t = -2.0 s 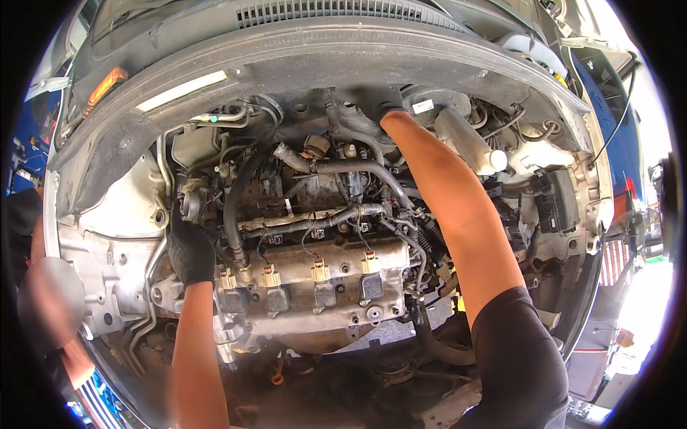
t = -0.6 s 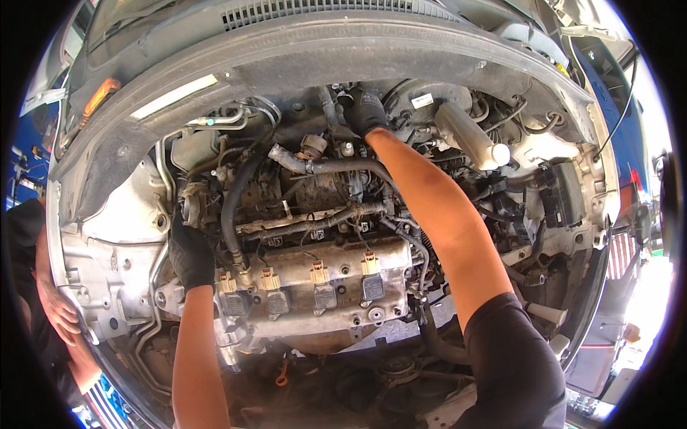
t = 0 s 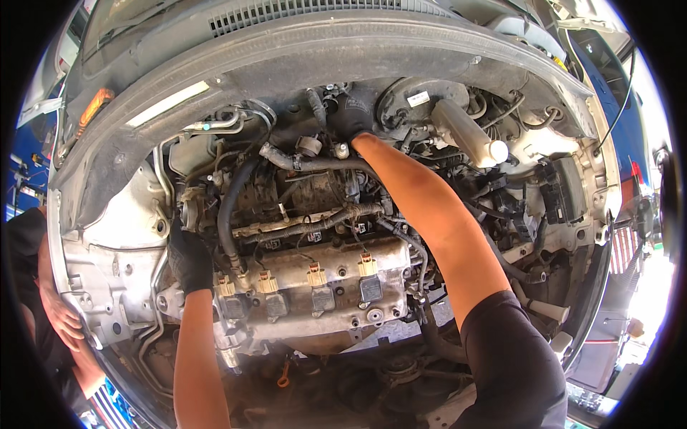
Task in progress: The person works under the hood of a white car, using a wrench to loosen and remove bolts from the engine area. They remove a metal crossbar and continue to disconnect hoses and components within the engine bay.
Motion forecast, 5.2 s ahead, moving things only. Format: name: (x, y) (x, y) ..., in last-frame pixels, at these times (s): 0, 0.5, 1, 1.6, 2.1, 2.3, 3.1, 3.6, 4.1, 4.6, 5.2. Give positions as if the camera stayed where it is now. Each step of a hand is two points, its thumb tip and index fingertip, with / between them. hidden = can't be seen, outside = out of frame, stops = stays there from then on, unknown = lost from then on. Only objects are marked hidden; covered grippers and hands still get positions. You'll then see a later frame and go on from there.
small silver-white elbow hose fitting: hidden hidden hidden (331, 93) (332, 93) (330, 94) (334, 91) (337, 94) (339, 100) (325, 104) (352, 96)
right hand: (328, 106)/(337, 104) (326, 99)/(335, 93) (347, 87)/(349, 78) (326, 97)/(335, 90) (327, 94)/(338, 92) (327, 95)/(337, 94) (330, 91)/(338, 92) (329, 92)/(341, 89) (333, 103)/(340, 96) (319, 111)/(323, 102) (356, 97)/(354, 86)

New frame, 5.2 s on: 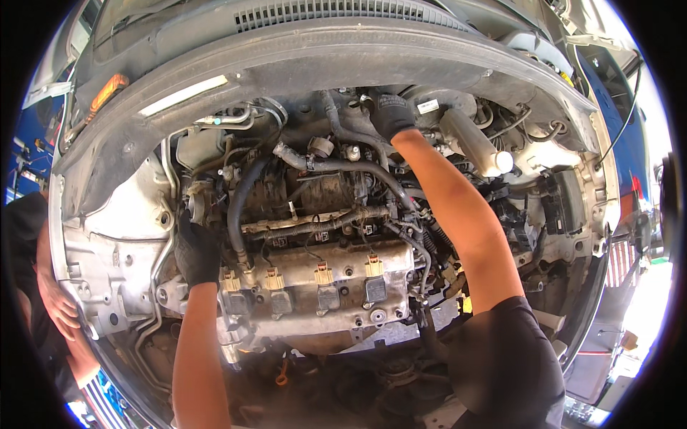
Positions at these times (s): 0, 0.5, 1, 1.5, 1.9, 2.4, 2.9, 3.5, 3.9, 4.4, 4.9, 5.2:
small silver-white elbow hose fitting: (365, 100) (366, 103) (369, 99) (371, 98) (365, 104) (370, 98) (356, 103) (340, 109) (350, 105) (349, 105) stops
left hand: (193, 225)/(185, 210) (198, 223)/(186, 206) (196, 221)/(188, 207) (195, 222)/(193, 210) (195, 221)/(191, 208) (196, 222)/(191, 208) (199, 222)/(190, 209) (206, 232)/(185, 213) (202, 226)/(188, 210) (208, 234)/(187, 210) (195, 225)/(184, 213) (200, 228)/(189, 214)
right hand: (369, 102)/(367, 91) (376, 104)/(368, 92) (369, 103)/(370, 100) (372, 101)/(373, 93) (366, 106)/(361, 103) (370, 102)/(372, 94) (346, 115)/(357, 107) (331, 111)/(333, 109) (337, 107)/(343, 107) (338, 104)/(343, 106) (339, 101)/(341, 103) (343, 97)/(342, 107)

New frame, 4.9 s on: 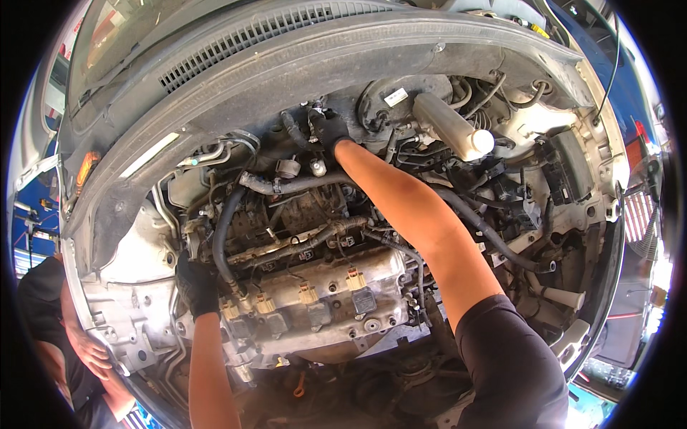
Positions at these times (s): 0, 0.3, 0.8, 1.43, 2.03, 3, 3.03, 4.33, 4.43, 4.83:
small silver-white elbow hose fitting: (318, 112) (317, 109) (329, 110) (327, 109) (319, 122) (328, 107) (329, 107) (337, 116) (335, 116) (330, 115)
left hand: (195, 261)/(184, 251) (200, 263)/(189, 252) (202, 263)/(186, 249) (205, 260)/(186, 247) (205, 261)/(184, 250) (197, 259)/(193, 249) (197, 259)/(193, 249) (199, 256)/(192, 248) (197, 257)/(190, 248) (211, 261)/(190, 247)
right hand: (309, 112)/(314, 112) (311, 108)/(315, 117) (322, 110)/(326, 114) (324, 108)/(330, 111) (313, 132)/(321, 119) (336, 95)/(335, 84) (336, 96)/(336, 86) (329, 124)/(334, 118) (330, 122)/(334, 116) (324, 121)/(326, 111)

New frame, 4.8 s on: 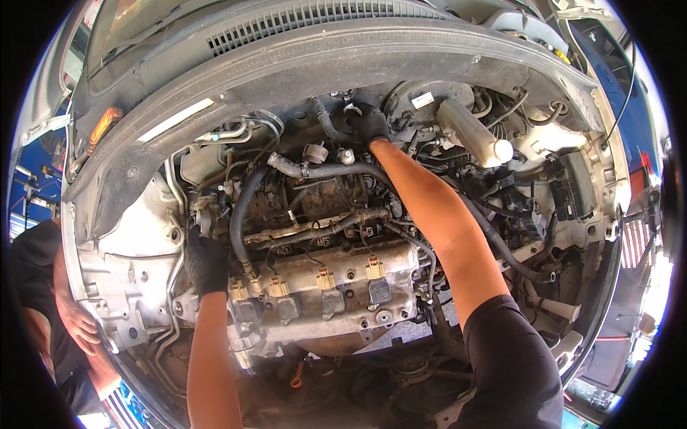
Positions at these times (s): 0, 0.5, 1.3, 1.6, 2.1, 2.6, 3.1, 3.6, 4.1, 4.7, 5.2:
small silver-white elbow hose fitting: (352, 109) (355, 116) outside outside outside outside outside outside outside outside outside
left hand: (218, 242)/(197, 226) (200, 238)/(191, 226) outside outside outside outside outside outside outside outside outside
right hand: (345, 114)/(348, 106) (353, 121)/(357, 110) outside outside outside outside outside outside outside outside outside

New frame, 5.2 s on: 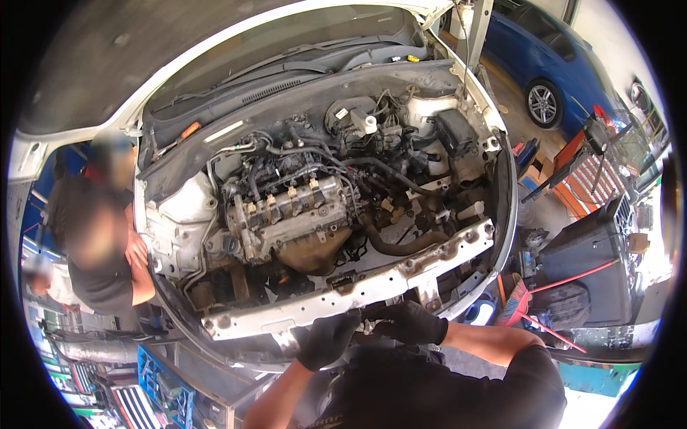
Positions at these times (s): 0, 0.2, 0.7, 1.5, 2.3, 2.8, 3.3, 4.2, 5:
small silver-white elbow hose fitting: (371, 324) (370, 295) (416, 71) (408, 73) stops
left hand: (357, 321)/(354, 325) (360, 292)/(357, 293) (263, 186)/(252, 175) (237, 198)/(236, 202) stops
right hand: (377, 329)/(368, 317) (375, 297)/(370, 290) (430, 77)/(424, 70) (311, 142)/(311, 137) (297, 127)/(305, 129) (297, 128)/(303, 128) (293, 129)/(300, 132) (298, 134)/(305, 128) (295, 128)/(302, 130)

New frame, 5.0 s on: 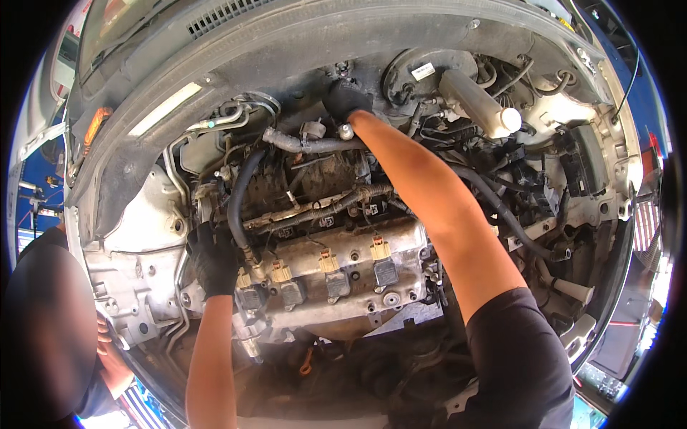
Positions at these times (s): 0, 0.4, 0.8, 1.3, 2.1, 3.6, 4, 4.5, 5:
left hand: (224, 234)/(221, 233) (228, 235)/(218, 217) (222, 229)/(209, 218) (217, 214)/(215, 208) (272, 329)/(260, 317) (337, 405)/(329, 398) (352, 406)/(344, 401) outside outside
right hand: (323, 86)/(334, 89) (328, 94)/(338, 85) (146, 115)/(160, 105) (327, 344)/(320, 335) outside (569, 372)/(562, 368) (554, 356)/(551, 350) (487, 380)/(493, 365) (498, 312)/(500, 293)

